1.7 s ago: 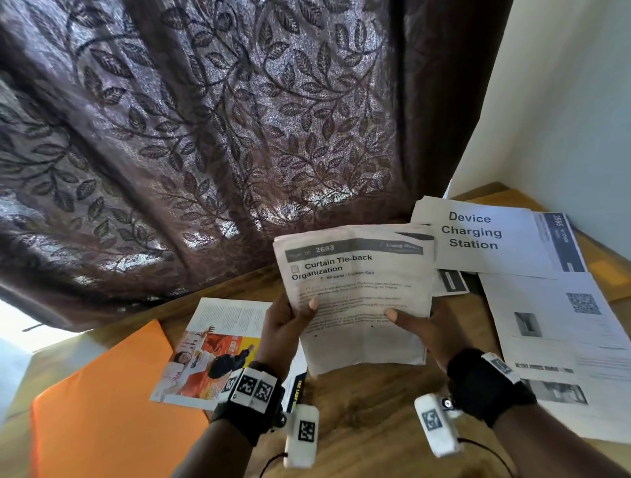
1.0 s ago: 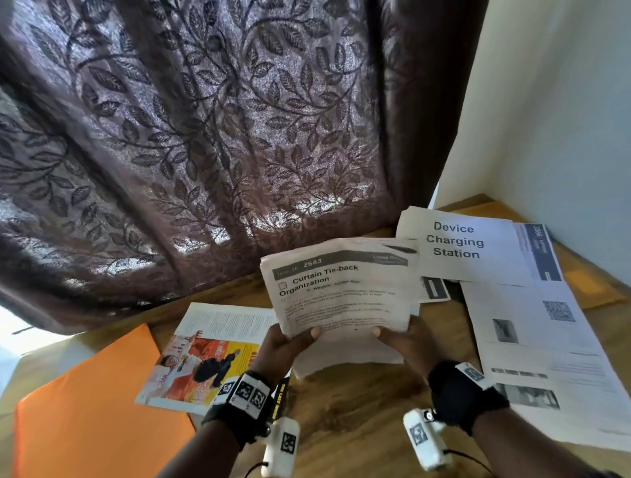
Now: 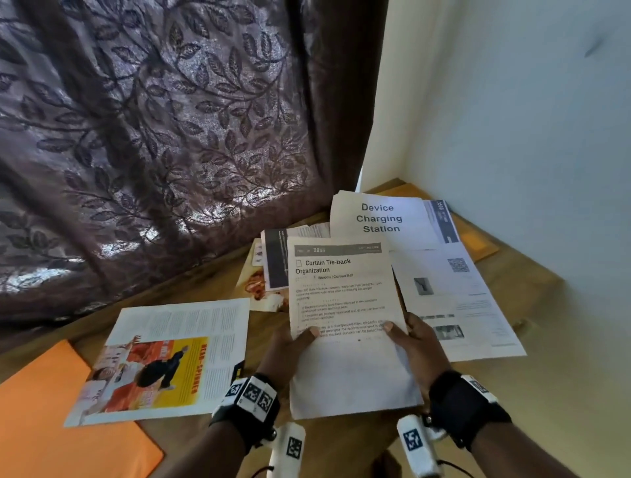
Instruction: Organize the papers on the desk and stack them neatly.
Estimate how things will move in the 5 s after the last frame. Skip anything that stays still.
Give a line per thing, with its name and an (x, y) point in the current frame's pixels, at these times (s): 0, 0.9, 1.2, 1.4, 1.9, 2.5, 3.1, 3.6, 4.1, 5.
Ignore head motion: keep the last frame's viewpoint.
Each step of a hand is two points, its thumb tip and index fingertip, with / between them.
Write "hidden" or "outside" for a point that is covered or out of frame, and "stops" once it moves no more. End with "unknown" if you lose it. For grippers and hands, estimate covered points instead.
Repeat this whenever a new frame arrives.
stack of printed papers: (350, 325) (427, 289) (424, 288) (425, 286) (428, 284) (429, 286) (427, 283) (431, 255) (397, 254) (349, 267)
Device Charging Station sheet: (385, 221) (385, 221) (383, 219) (379, 220) (363, 252) (361, 266) (359, 257) (359, 245) (386, 256) (348, 270)
left hand: (316, 328)/(318, 317) (369, 259)/(368, 259) (365, 254)/(358, 232) (369, 261)/(363, 234) (388, 291)/(376, 276) (356, 256)/(329, 231) (347, 232)/(344, 220) (332, 227)/(333, 227) (350, 244)/(347, 249) (327, 289)/(323, 275)
right hand: (386, 325)/(382, 315) (452, 286)/(450, 283) (451, 287)/(448, 282) (455, 289)/(450, 283) (457, 287)/(453, 283) (456, 288)/(452, 282) (457, 286)/(450, 279) (448, 257)/(444, 251) (434, 231)/(421, 225) (388, 273)/(378, 256)

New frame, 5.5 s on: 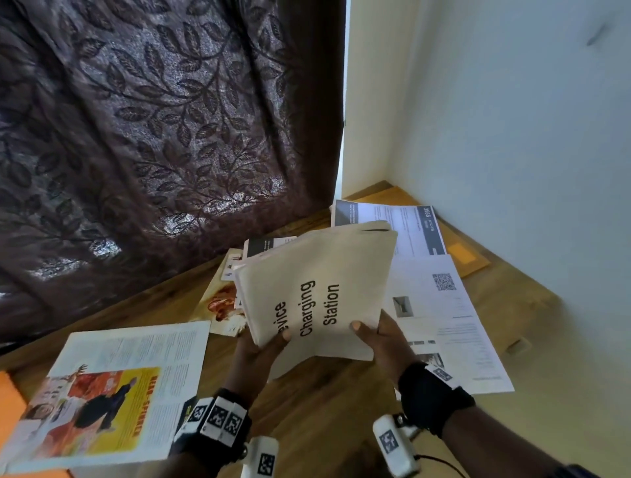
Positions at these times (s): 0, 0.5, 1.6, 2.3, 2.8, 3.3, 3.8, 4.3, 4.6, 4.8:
stack of printed papers: (315, 296) (245, 301) (218, 315) (269, 332) (294, 334) (272, 302) (278, 313) (271, 317) (271, 316) (288, 317)
Device Charging Station sheet: (315, 301) (245, 301) (218, 315) (218, 327) hidden hidden hidden hidden hidden hidden
sheet with QR code and photos: (444, 320) (435, 322) (411, 374) (299, 315) (297, 335) (273, 303) (277, 317) (268, 318) (269, 318) (285, 319)
left hand: (292, 331)/(283, 312) (230, 329)/(230, 319) (203, 339)/(202, 324) (236, 345)/(241, 332) (255, 343)/(260, 337) (242, 325)/(240, 312) (257, 349)/(247, 321) (262, 362)/(242, 344) (258, 356)/(250, 338) (267, 349)/(262, 332)
right hand: (353, 322)/(352, 299) (386, 336)/(390, 322) (359, 343)/(344, 334) (307, 253)/(307, 255) (312, 270)/(310, 268) (310, 268)/(300, 260) (315, 300)/(305, 280) (311, 327)/(303, 314) (317, 316)/(311, 311) (327, 314)/(320, 307)

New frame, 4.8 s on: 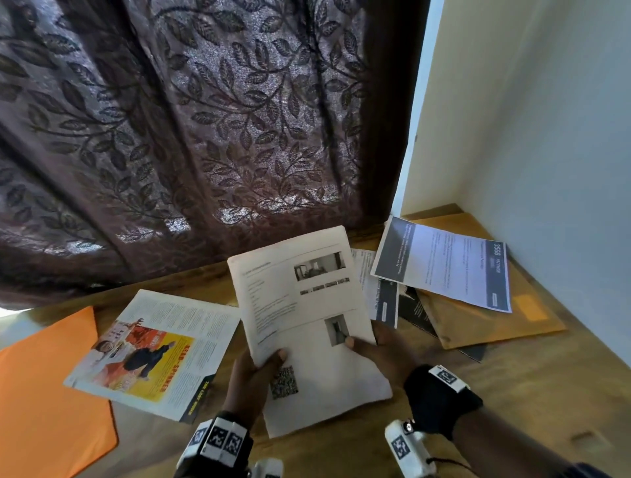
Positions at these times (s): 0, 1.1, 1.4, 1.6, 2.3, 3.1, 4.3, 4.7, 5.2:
stack of printed papers: (308, 328) (305, 314) (303, 314) (305, 312) (310, 326) (331, 338) (389, 314) (391, 308) (451, 338)
sheet with QR code and photos: (308, 328) (305, 314) (303, 314) (305, 312) (301, 310) (310, 311) hidden hidden hidden
3566 Kitchen sheet: (443, 263) (446, 261) (445, 261) (450, 265) (373, 340) (374, 342) (389, 316) (391, 310) (452, 338)
left hand: (281, 353)/(281, 335) (281, 323)/(283, 312) (280, 322)/(281, 312) (283, 321)/(286, 311) (297, 318)/(297, 313) (319, 347)/(315, 326) (361, 329)/(352, 309) (357, 330)/(356, 316) (345, 320)/(348, 313)
right hand: (346, 336)/(343, 327) (394, 278)/(398, 261) (400, 286)/(403, 252) (410, 272)/(407, 260) (425, 385)/(389, 367) (417, 320)/(416, 322) (422, 317)/(420, 295) (425, 324)/(417, 312) (485, 347)/(479, 340)

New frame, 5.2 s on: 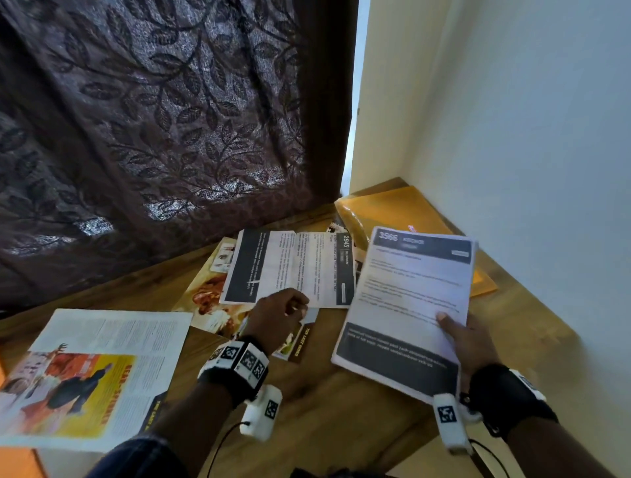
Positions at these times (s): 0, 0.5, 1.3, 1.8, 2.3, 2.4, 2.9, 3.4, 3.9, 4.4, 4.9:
stack of printed papers: (408, 310) (413, 323) (409, 323) (421, 314) (412, 312) (400, 306) (360, 263) (364, 274) (360, 275) (351, 272) (264, 318)
3566 Kitchen sheet: (408, 310) (413, 322) (411, 323) (440, 276) (474, 282) (466, 275) hidden hidden hidden hidden hidden
2945 Bedroom sheet: (289, 269) (300, 260) (334, 270) (419, 326) (422, 304) (413, 298) (386, 260) (387, 270) (375, 274) (361, 273) (255, 325)
left hand: (305, 309)/(307, 302) (340, 304)/(334, 284) (359, 288)/(365, 278) (435, 292)/(421, 268) (355, 274)/(332, 257) (350, 272)/(348, 266) (326, 252)/(324, 243) (347, 276)/(337, 253) (335, 285)/(332, 269) (329, 293)/(326, 277) (204, 333)/(209, 324)
right hand: (439, 315)/(433, 309) (444, 326)/(439, 327) (446, 329)/(439, 327) (443, 311)/(432, 313) (446, 314)/(439, 306) (438, 307)/(429, 300) (397, 273)/(399, 257) (416, 258)/(414, 251) (432, 259)/(413, 261) (405, 271)/(391, 265) (302, 292)/(290, 291)

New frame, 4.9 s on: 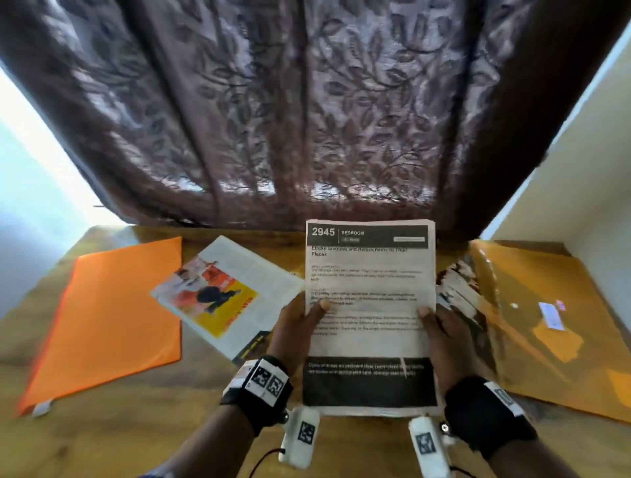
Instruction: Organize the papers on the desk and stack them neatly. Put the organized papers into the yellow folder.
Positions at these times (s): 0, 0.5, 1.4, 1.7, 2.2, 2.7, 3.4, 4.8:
stack of printed papers: (371, 315) (241, 315) (236, 296) stops
2945 Bedroom sheet: (371, 315) (241, 315) (236, 296) stops
translucent yellow folder: (552, 320) (552, 320) (552, 320) (552, 320) (552, 320) (575, 325) (589, 337) (498, 358)
left hand: (325, 301)/(330, 296) (186, 303)/(186, 306) (204, 300)/(199, 291) (287, 304)/(287, 292) (438, 333)/(432, 321) (508, 344)/(497, 320) (500, 314)/(489, 315) (493, 281)/(499, 273)
right hand: (421, 309)/(408, 303) (269, 298)/(277, 308) (291, 312)/(287, 312) (354, 318)/(355, 321) (528, 361)/(527, 352) (613, 368)/outside outside (509, 276)/(502, 251)

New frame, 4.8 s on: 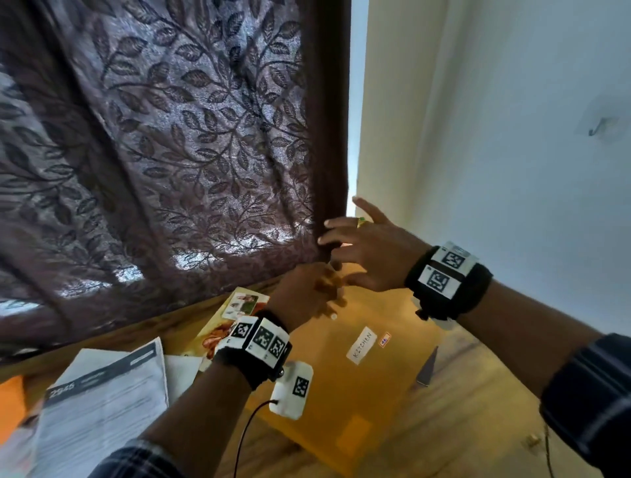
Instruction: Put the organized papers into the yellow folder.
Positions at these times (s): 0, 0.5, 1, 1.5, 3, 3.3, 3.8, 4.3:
stack of printed papers: (99, 414) (99, 414) (99, 414) (99, 414) (99, 414) (114, 440) (125, 439) (103, 448)
2945 Bedroom sheet: (99, 414) (99, 414) (99, 414) (99, 414) (99, 414) (114, 440) (125, 439) (103, 448)
translucent yellow folder: (355, 355) (285, 358) (152, 391) outside outside outside stops
left hand: (340, 291)/(341, 284) (210, 354)/(208, 342) (7, 414)/outside outside outside outside/(54, 464) outside/(70, 472) outside/(74, 464)
right hand: (347, 284)/(336, 266) (295, 292)/(286, 282) (130, 366)/(130, 331) outside (50, 442)/(58, 445) (132, 412)/(156, 397) (146, 400)/(163, 396) (113, 421)/(117, 402)

